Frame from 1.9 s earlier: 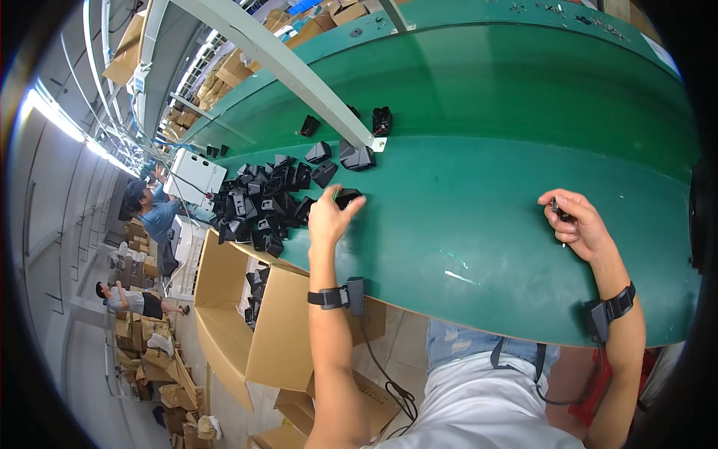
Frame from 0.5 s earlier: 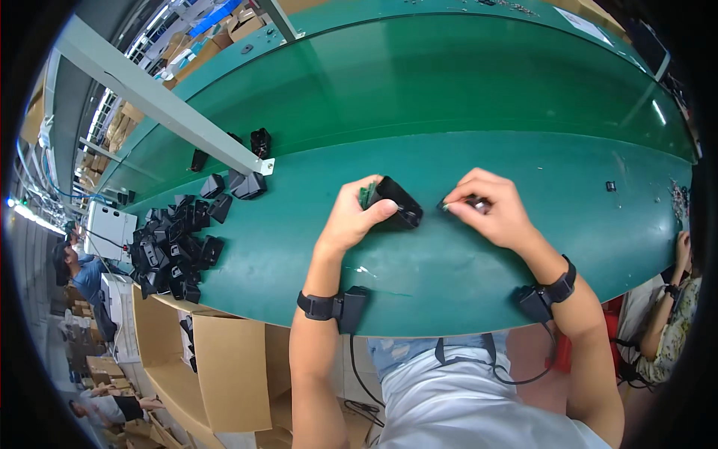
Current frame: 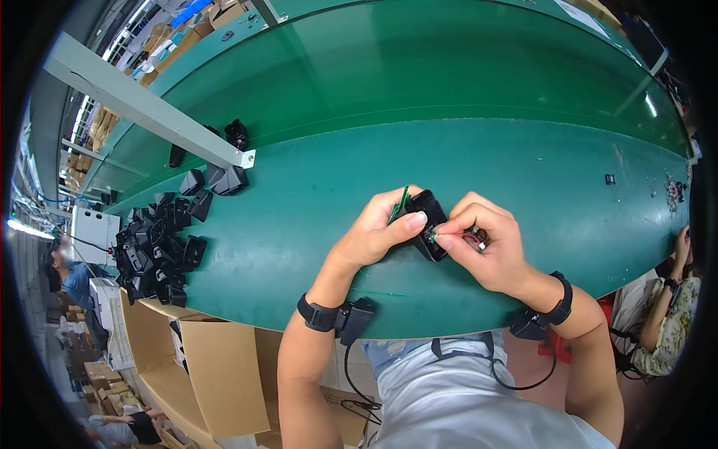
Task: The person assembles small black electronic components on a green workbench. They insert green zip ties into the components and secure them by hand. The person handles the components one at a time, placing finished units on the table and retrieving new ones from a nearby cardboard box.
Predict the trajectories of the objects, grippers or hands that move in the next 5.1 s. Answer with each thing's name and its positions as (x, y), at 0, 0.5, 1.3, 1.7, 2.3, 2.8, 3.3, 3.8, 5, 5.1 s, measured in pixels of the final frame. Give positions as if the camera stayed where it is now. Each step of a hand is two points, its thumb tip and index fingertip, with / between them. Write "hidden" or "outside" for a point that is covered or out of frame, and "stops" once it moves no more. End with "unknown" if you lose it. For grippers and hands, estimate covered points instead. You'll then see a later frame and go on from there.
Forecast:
black plastic housing: (430, 223) (428, 219) (419, 226) (403, 232) (374, 257) (381, 100) (375, 98) stops
black plastic housing: (194, 251) (194, 251) (194, 251) (194, 251) (194, 251) (194, 251) (194, 251) (207, 253) (439, 223) (443, 223)
bunch of green zip ties: (399, 205) (399, 199) (402, 187) (394, 172) (384, 154) (376, 141) hidden hidden (422, 223) (425, 225)
small wired component: (433, 237) (437, 232) (448, 231) hidden hidden hidden hidden hidden hidden hidden
left hand: (423, 217)/(429, 218) (415, 206)/(424, 218) (428, 182)/(425, 218) (417, 170)/(424, 223) (421, 167)/(415, 200) (383, 142)/(368, 157) (310, 168)/(296, 160) (214, 240)/(198, 251) (446, 249)/(420, 199) (449, 253)/(425, 196)
right hand: (440, 241)/(442, 234) (444, 234)/(446, 229) (451, 249)/(439, 224) (446, 251)/(441, 230) (459, 230)/(453, 223) (424, 93)/(428, 82) (486, 146)/(469, 136) (491, 182)/(484, 195) (485, 204)/(480, 195) (484, 205)/(482, 199)

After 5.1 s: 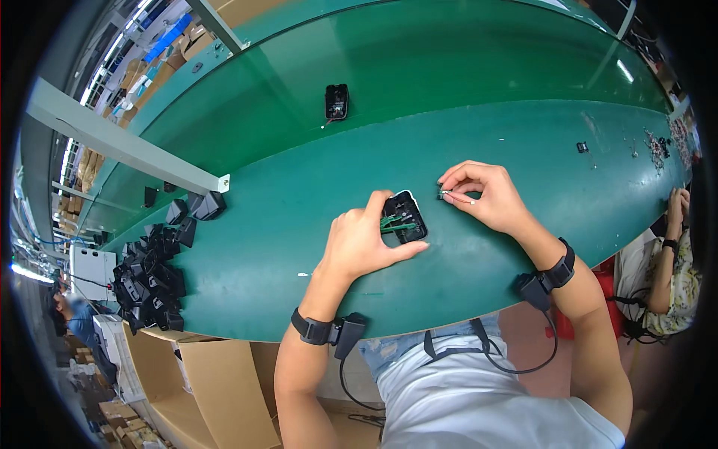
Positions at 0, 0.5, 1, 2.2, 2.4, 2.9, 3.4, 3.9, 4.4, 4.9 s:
black plastic housing: (405, 218) (413, 233) (408, 231) (419, 206) (424, 209) (381, 87) (361, 93) stops
bunch of green zip ties: (394, 223) (400, 233) (393, 228) (387, 225) (396, 227) (376, 219) (376, 225) (391, 230) (394, 227) (357, 226)
small wired component: (444, 194) (425, 238) (435, 236) hidden hidden hidden hidden hidden hidden hidden
small wired component: (582, 147) (582, 147) (582, 147) (582, 147) (582, 147) (582, 147) (582, 147) (552, 157) hidden hidden
small wired component: hidden hidden (621, 182) (621, 182) (621, 182) (621, 182) (621, 182) (621, 182) (620, 178) (442, 159)
left hand: (421, 247)/(390, 196) (435, 262)/(403, 216) (439, 264)/(393, 223) (434, 226)/(409, 190) (426, 228)/(409, 177) (388, 205)/(379, 205) (379, 216)/(377, 212) (392, 222)/(386, 222) (396, 217)/(391, 217) (355, 219)/(348, 218)
right hand: (449, 195)/(446, 189) (434, 237)/(433, 232) (445, 235)/(445, 228) (460, 201)/(422, 200) (451, 214)/(425, 212) (391, 106)/(386, 98) (442, 117)/(432, 85) (541, 165)/(545, 147) (615, 178)/(615, 172) (430, 168)/(421, 157)

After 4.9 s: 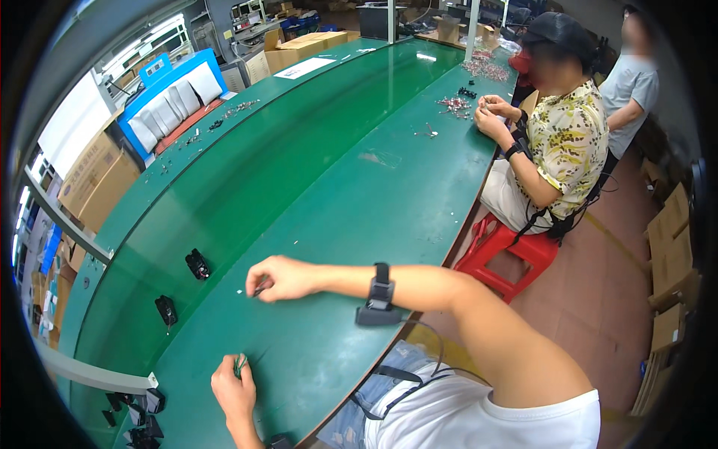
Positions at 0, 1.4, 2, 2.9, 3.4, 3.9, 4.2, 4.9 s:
black plastic housing: hidden (178, 443) (211, 345) (228, 341) (243, 339) (237, 341) (241, 337) (238, 333)
bunch of green zip ties: (239, 367) (218, 396) stops
small wired component: (258, 291) (261, 315) (258, 318) (250, 318) (249, 323) (250, 329) (249, 316) (255, 331)
left hand: (244, 362)/(239, 363) (193, 438)/(161, 435) (235, 348)/(200, 324) (263, 337)/(240, 318) (270, 337)/(253, 321) (262, 334)/(247, 323) (259, 332)/(245, 311) (253, 323)/(249, 305)
right hand: (264, 298)/(254, 294) (281, 302)/(275, 299) (275, 311)/(269, 309) (269, 314)/(259, 303) (268, 321)/(259, 317) (272, 325)/(258, 315) (271, 312)/(263, 301) (276, 331)/(266, 323)

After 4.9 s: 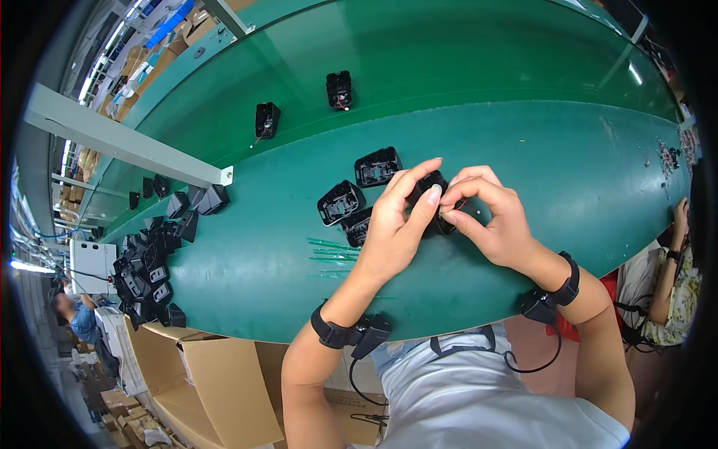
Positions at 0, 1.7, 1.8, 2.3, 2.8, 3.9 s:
black plastic housing: (435, 202) (429, 65) (403, 65) (362, 80) stops
black plastic housing: (377, 167) (377, 167) (377, 167) (372, 176) (354, 164) (421, 205)
left hand: (434, 191)/(435, 166) (397, 204)/(376, 152) (395, 199)/(374, 151) (385, 187)/(364, 160) (370, 173)/(339, 151) (446, 217)/(422, 170)
right hand: (448, 217)/(447, 202) (423, 97)/(422, 80) (414, 93)/(411, 76) (448, 119)/(439, 96) (453, 175)/(439, 165) (447, 205)/(450, 193)

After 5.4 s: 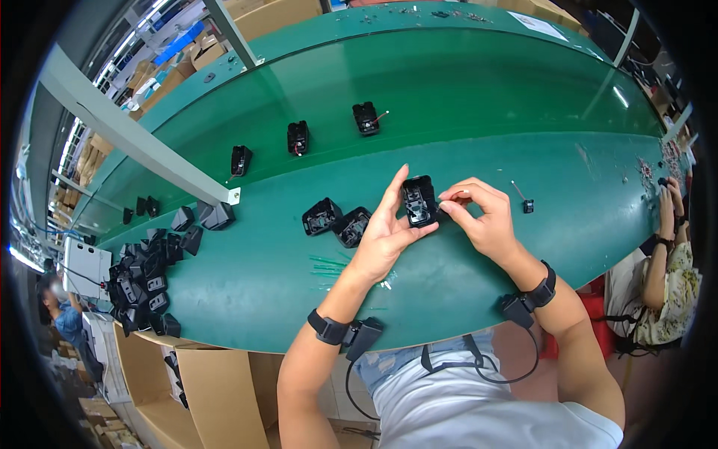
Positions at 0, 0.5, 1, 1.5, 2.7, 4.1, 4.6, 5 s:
black plastic housing: (420, 202) (432, 205) (426, 199) (438, 206) (432, 208) (404, 114) (365, 118) (365, 118)
black plastic housing: (353, 227) (353, 227) (353, 227) (353, 227) (353, 227) hidden (382, 207) (381, 207)
small wired component: (441, 205) (431, 220) (430, 217) (429, 222) hidden hidden hidden hidden
small wired component: (527, 205) (527, 205) (527, 205) (527, 205) (527, 205) hidden (515, 197) (472, 207)
left hand: (419, 231)/(404, 166) (439, 238)/(418, 176) (429, 231)/(411, 172) (428, 245)/(421, 183) (439, 236)/(429, 196) (387, 226)/(379, 193) (381, 224)/(377, 194) (393, 216)/(383, 183)
right hand: (444, 203)/(445, 195) (438, 220)/(437, 214) (440, 228)/(434, 214) (441, 228)/(442, 219) (464, 202)/(429, 212) (429, 139)/(425, 121) (520, 199)/(517, 191) (483, 221)/(478, 200)

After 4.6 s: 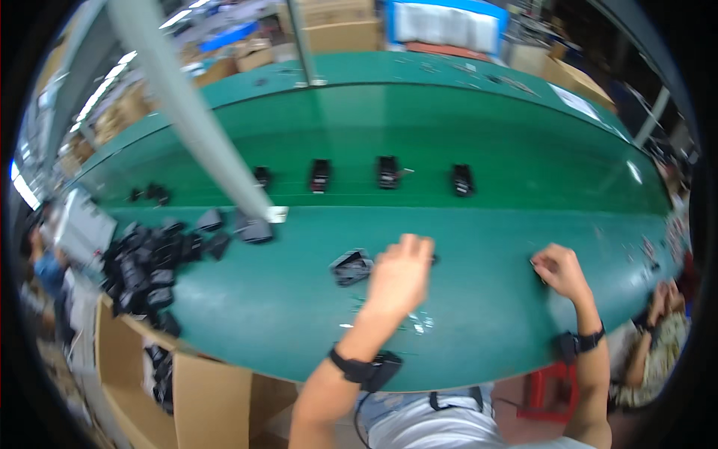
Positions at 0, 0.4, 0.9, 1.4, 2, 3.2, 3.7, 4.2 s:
black plastic housing: (431, 259) (431, 259) (449, 260) (466, 282) (467, 284) (468, 283) (463, 277) (461, 277)
small wired component: (538, 266) (506, 272) (479, 273) stops
left hand: (418, 273)/(421, 245) (431, 268)/(429, 236) (447, 278)/(461, 240) (464, 292)/(474, 255) (464, 295)/(476, 258) (469, 297)/(476, 252) (468, 288)/(466, 251) (466, 287)/(466, 250)
right hand: (539, 268)/(538, 260) (507, 283)/(507, 265) (482, 270)/(483, 263) (482, 274)/(483, 261) (482, 269)/(483, 263) (483, 266)/(485, 261) (481, 265)/(477, 257) (477, 269)/(476, 263)

